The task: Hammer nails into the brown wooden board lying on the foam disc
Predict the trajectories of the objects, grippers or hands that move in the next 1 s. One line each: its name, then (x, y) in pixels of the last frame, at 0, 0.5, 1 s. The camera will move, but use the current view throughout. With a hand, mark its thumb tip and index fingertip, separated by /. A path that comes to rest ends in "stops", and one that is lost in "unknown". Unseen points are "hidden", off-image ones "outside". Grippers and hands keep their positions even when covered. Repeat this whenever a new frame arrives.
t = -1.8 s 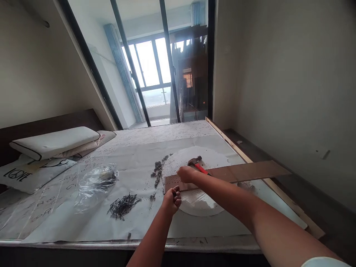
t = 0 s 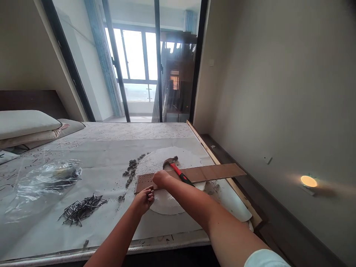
left hand: (152, 192)/(152, 187) (152, 197)/(150, 193) (150, 200)/(150, 193)

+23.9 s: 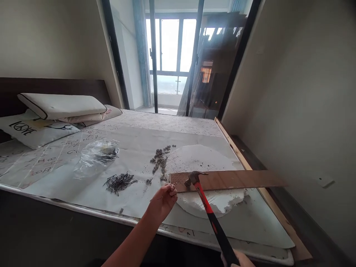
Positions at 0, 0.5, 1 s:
left hand: (170, 186)/(168, 189) (162, 207)/(159, 208) (151, 199)/(153, 200)

